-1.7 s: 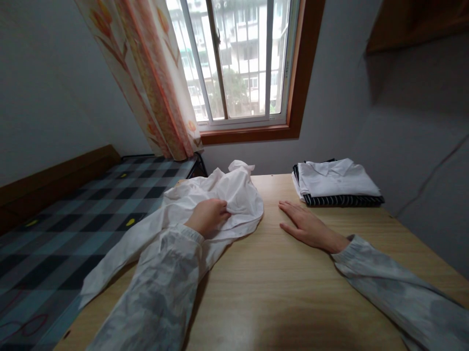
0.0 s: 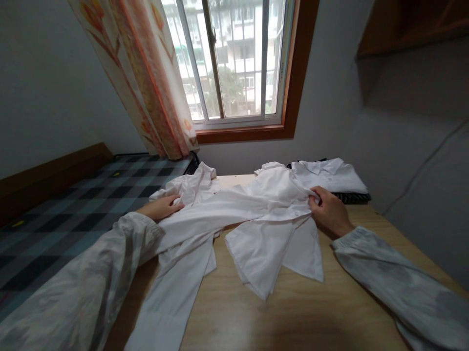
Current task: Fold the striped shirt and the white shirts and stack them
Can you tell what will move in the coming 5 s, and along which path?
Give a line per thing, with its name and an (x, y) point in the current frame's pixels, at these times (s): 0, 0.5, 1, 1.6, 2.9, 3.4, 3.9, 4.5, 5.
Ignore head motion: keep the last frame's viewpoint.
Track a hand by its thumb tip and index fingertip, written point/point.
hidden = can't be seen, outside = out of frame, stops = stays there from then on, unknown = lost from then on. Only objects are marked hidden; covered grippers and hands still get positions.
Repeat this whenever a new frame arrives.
left hand: (187, 206)/(182, 199) (185, 202)/(184, 194) (255, 227)/(253, 217) (253, 229)/(252, 221) (253, 229)/(252, 221) (252, 229)/(252, 221) (252, 229)/(251, 221) (250, 230)/(250, 223) (249, 234)/(251, 221)
right hand: (311, 198)/(308, 197) (305, 199)/(304, 196) (305, 202)/(304, 197) (306, 207)/(303, 199) (303, 208)/(301, 199) (303, 208)/(301, 199) (303, 208)/(301, 199) (302, 210)/(300, 200) (301, 213)/(301, 201)

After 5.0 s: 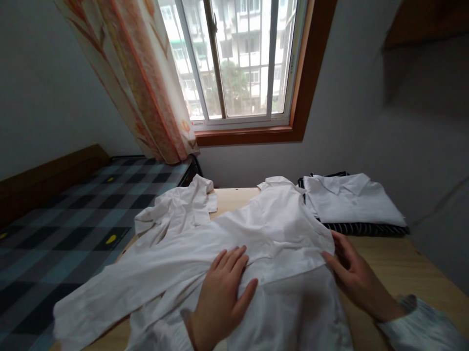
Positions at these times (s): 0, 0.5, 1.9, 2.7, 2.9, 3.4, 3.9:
white long-sleeved shirt: (275, 258) (278, 257) (277, 261) (279, 262) (278, 262) (267, 278) (259, 265)
left hand: (254, 281)/(256, 261) (256, 282)/(256, 259) (262, 279)/(256, 269) (262, 283)/(257, 271) (262, 283)/(256, 272) (272, 257)/(271, 245) (200, 238)/(194, 237)
right hand: (322, 253)/(320, 232) (323, 252)/(322, 233) (325, 254)/(323, 230) (328, 259)/(325, 233) (326, 250)/(324, 231) (290, 247)/(287, 228) (328, 237)/(328, 238)

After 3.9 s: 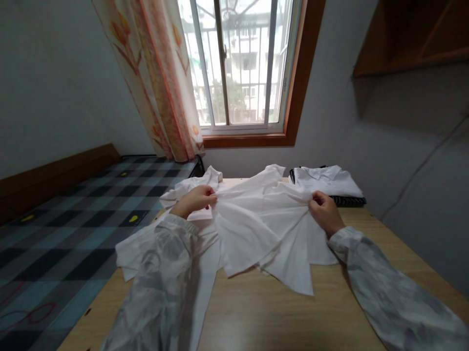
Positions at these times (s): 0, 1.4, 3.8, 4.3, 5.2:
white long-sleeved shirt: (260, 219) (255, 219) (269, 228) (264, 235) (260, 236)
left hand: (218, 201)/(214, 201) (190, 204)/(190, 202) (255, 214)/(262, 209) (260, 216)/(261, 217) (231, 194)/(230, 199)
right hand: (308, 201)/(308, 202) (299, 188)/(302, 192) (315, 169)/(313, 162) (271, 195)/(270, 189) (279, 201)/(279, 200)

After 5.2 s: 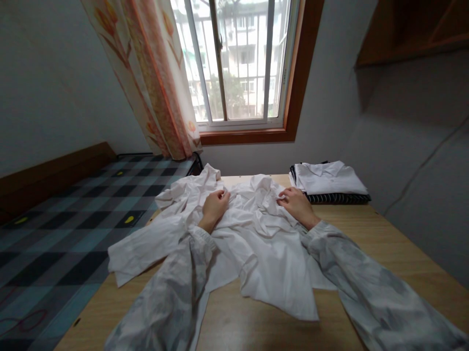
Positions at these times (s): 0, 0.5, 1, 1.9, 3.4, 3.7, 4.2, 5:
left hand: (229, 193)/(229, 198) (232, 181)/(236, 178) (249, 200)/(251, 201) (246, 199)/(247, 202) (256, 202)/(254, 202) (258, 204)/(254, 201) (255, 200)/(250, 199) (255, 201)/(250, 199)
right hand: (280, 199)/(280, 198) (292, 174)/(290, 173) (256, 200)/(258, 197) (255, 200)/(257, 203) (255, 203)/(256, 202) (253, 204)/(256, 203) (254, 203)/(256, 200) (253, 205)/(257, 205)

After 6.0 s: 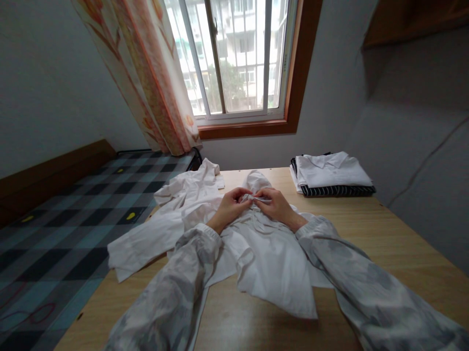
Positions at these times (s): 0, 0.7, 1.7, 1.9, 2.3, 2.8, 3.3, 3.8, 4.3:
left hand: (256, 200)/(252, 195) (255, 199)/(253, 197) (254, 196)/(254, 191) (249, 196)/(247, 191) (242, 193)/(239, 194) (228, 202)/(228, 200) (248, 198)/(246, 198) (248, 202)/(247, 198) (253, 199)/(251, 203)
right hand: (252, 200)/(253, 201) (255, 197)/(254, 199) (256, 196)/(258, 193) (258, 191)/(261, 190) (270, 182)/(274, 181) (257, 206)/(261, 208) (258, 187)/(260, 187) (256, 197)/(254, 197) (256, 196)/(256, 197)

